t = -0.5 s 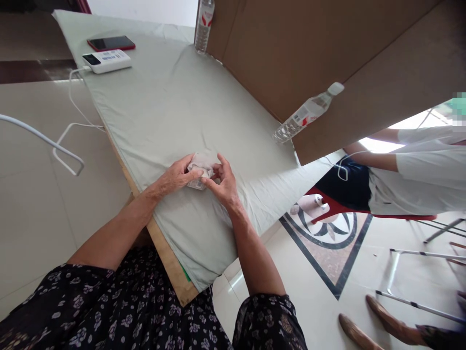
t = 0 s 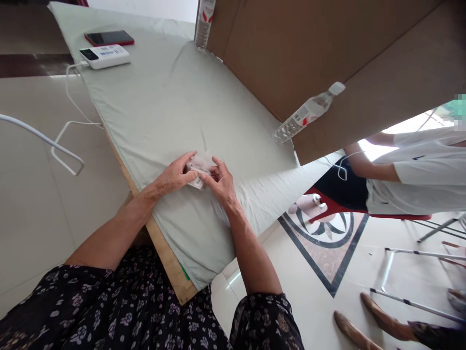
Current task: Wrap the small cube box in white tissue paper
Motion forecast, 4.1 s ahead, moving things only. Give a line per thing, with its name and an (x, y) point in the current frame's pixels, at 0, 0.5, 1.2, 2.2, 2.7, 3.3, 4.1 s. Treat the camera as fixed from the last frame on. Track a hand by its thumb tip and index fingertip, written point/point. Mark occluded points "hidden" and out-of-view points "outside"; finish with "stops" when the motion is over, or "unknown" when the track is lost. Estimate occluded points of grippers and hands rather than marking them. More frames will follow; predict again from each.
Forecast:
left hand: (198, 173)/(197, 153) (197, 170)/(194, 149) (197, 169)/(196, 150) (193, 162)/(195, 148) (192, 163)/(194, 147) (188, 166)/(187, 146) (184, 165)/(185, 146)
right hand: (199, 173)/(208, 155) (201, 170)/(206, 156) (206, 165)/(207, 152) (197, 177)/(189, 173) (192, 181)/(197, 157) (195, 178)/(201, 156) (204, 171)/(201, 169)

